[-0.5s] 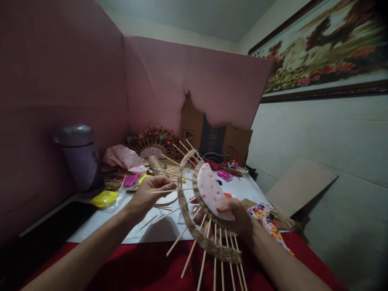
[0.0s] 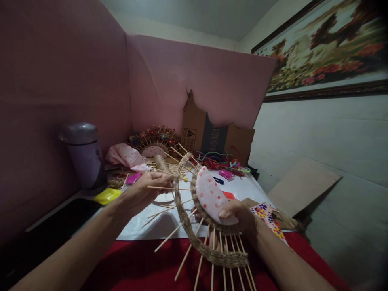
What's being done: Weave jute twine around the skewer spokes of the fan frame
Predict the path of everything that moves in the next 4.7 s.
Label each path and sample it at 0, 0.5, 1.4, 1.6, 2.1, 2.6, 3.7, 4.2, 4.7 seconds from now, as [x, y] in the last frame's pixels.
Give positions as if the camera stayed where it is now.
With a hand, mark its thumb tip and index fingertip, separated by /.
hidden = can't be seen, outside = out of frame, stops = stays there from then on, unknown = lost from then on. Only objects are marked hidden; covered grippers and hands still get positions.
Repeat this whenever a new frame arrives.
skewer fan frame with jute weave and pink dotted center: [203, 212] [204, 208] [201, 210] [204, 214] [206, 211] [214, 202] [227, 188] [232, 184] [233, 181]
spool of jute twine: [162, 164] [162, 164] [162, 164] [162, 164] [162, 164] [162, 164] [186, 188] [178, 162] [182, 157]
left hand: [173, 178]/[173, 187] [175, 181]/[176, 182] [175, 182]/[174, 186] [176, 183]/[170, 185] [169, 168]/[170, 164] [174, 176]/[175, 180] [177, 195]/[194, 191] [182, 162]/[188, 153] [183, 167]/[185, 160]
right hand: [223, 214]/[215, 215] [221, 209]/[210, 210] [219, 213]/[221, 216] [223, 217]/[221, 217] [231, 217]/[203, 208] [236, 206]/[212, 196] [235, 185]/[212, 186] [241, 183]/[227, 184] [238, 177]/[222, 180]

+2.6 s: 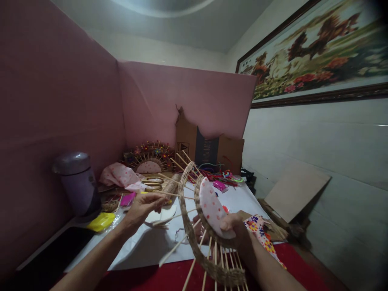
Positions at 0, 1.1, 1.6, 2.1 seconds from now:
skewer fan frame with jute weave and pink dotted center: [204, 224] [216, 209] [221, 204] [223, 199]
spool of jute twine: [172, 189] [176, 214] [170, 184] [175, 176]
left hand: [166, 200]/[168, 202] [171, 216]/[188, 211] [176, 181]/[182, 170] [178, 183]/[180, 176]
right hand: [225, 228]/[202, 218] [223, 206]/[203, 207] [229, 203]/[216, 204] [227, 195]/[213, 199]

